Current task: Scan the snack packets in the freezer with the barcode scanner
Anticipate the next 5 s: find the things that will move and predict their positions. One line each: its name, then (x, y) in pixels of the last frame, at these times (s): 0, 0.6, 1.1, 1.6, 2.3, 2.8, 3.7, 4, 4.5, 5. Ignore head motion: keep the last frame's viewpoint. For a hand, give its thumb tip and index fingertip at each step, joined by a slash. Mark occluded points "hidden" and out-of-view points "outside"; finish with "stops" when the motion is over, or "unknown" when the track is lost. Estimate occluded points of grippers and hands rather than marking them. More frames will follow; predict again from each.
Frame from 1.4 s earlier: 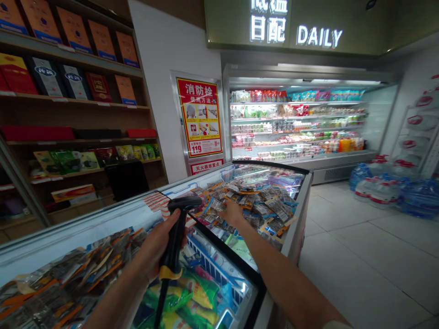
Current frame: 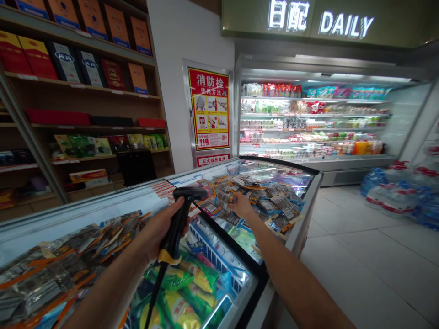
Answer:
blue-edged snack packet: (225, 196) (233, 189) (233, 190) (232, 190) (231, 191) (230, 191) (228, 199) (231, 197) (235, 197) (235, 198)
left hand: (185, 201)/(189, 212) (191, 201)/(197, 211) (187, 199)/(196, 209) (182, 197)/(194, 204) (183, 195)/(195, 206) (185, 195)/(196, 206) (182, 198)/(186, 216) (187, 200)/(191, 215) (189, 200)/(193, 216) (189, 202)/(195, 218)
right hand: (230, 205)/(233, 199) (230, 197)/(236, 193) (231, 197)/(235, 192) (230, 201)/(235, 195) (230, 201)/(234, 195) (230, 202)/(234, 195) (229, 193)/(230, 193) (231, 192)/(233, 189) (240, 190)/(240, 189) (242, 190)/(240, 188)

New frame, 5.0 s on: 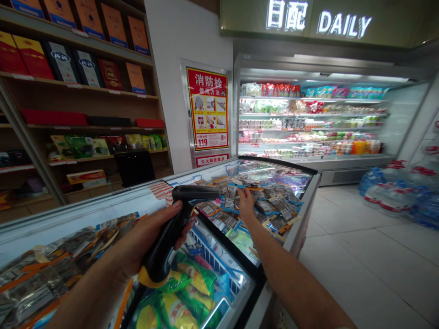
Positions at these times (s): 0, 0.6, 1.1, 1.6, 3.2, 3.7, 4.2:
black and yellow barcode scanner: (175, 227) (178, 227) (178, 228) (183, 225) (74, 258) (72, 254) (162, 228)
blue-edged snack packet: (233, 198) (232, 198) (233, 199) (230, 200) hidden (150, 231) hidden
left hand: (184, 205)/(191, 220) (187, 203)/(196, 214) (187, 204)/(196, 216) (191, 206)/(196, 217) (95, 228)/(97, 247) (88, 226)/(95, 244) (173, 205)/(174, 224)

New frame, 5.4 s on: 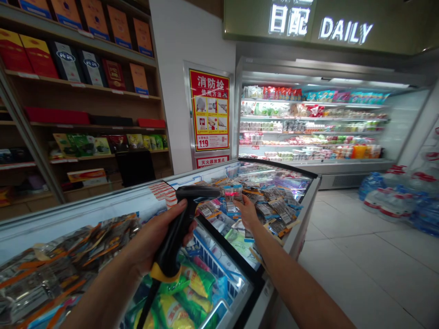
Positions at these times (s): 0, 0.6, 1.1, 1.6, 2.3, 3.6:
black and yellow barcode scanner: (180, 227) (185, 224) (185, 225) (173, 221) (184, 212) (183, 228)
left hand: (188, 205)/(197, 214) (191, 204)/(199, 216) (192, 203)/(200, 216) (181, 201)/(188, 207) (192, 203)/(194, 209) (198, 212)/(196, 225)

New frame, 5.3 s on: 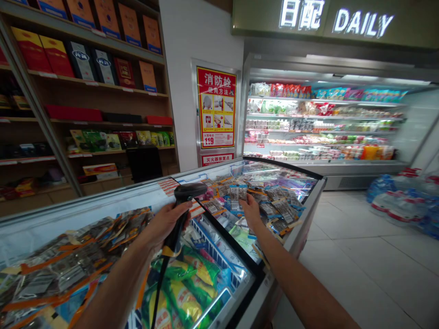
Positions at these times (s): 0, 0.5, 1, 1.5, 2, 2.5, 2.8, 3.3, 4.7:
black and yellow barcode scanner: (180, 215) (133, 229) (141, 225) (159, 230) (187, 220) (185, 223) (188, 227) (187, 225) (138, 227)
blue-edged snack packet: (238, 198) (204, 209) (166, 221) hidden hidden hidden hidden hidden hidden
orange-edged snack packet: hidden hidden hidden hidden hidden (232, 198) (234, 196) (234, 197) (164, 220)
left hand: (195, 202)/(191, 217) (151, 214)/(147, 229) (157, 210)/(151, 227) (177, 214)/(172, 230) (199, 205)/(196, 219) (197, 206)/(197, 218) (200, 209)/(201, 219) (197, 206)/(199, 215) (156, 210)/(152, 223)

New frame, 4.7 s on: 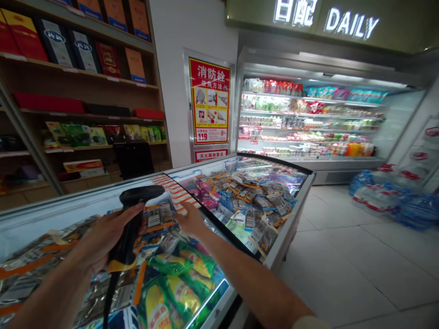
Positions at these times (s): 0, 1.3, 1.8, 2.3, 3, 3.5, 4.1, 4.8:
black and yellow barcode scanner: (132, 224) hidden hidden hidden (185, 222) (190, 223) (189, 221) (129, 223)
blue-edged snack packet: hidden hidden hidden hidden (238, 193) (240, 192) (239, 191) (189, 204)
right hand: (176, 214)/(174, 207) (273, 207)/(282, 197) (251, 199)/(261, 189) (237, 202)/(240, 202) (235, 193)/(233, 191) (240, 192)/(238, 189) (238, 193)/(236, 189) unknown

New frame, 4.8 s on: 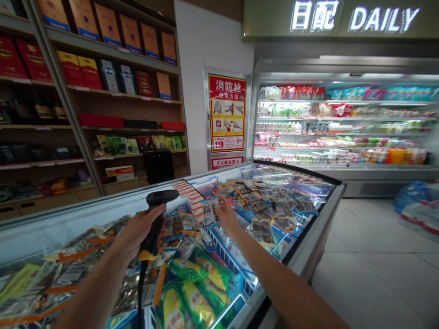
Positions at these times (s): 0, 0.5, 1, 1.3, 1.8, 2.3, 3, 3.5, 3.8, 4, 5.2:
black and yellow barcode scanner: (156, 224) (152, 221) (164, 223) (189, 227) (199, 236) (203, 235) (196, 232) (146, 238) (147, 237) (158, 234) (197, 225)
blue-edged snack packet: (208, 210) (178, 216) (185, 212) hidden hidden hidden hidden hidden hidden hidden hidden
orange-edged snack packet: (263, 232) (263, 232) (263, 232) (265, 229) (253, 211) (247, 209) (247, 210) (202, 234) (187, 250) (187, 251) hidden
left hand: (171, 207)/(167, 221) (167, 204)/(164, 220) (179, 206)/(176, 223) (204, 210)/(199, 227) (217, 216)/(211, 232) (219, 219)/(214, 237) (212, 216)/(209, 235) (164, 217)/(159, 231) (166, 215)/(162, 232) (175, 213)/(171, 230) (211, 210)/(206, 225)

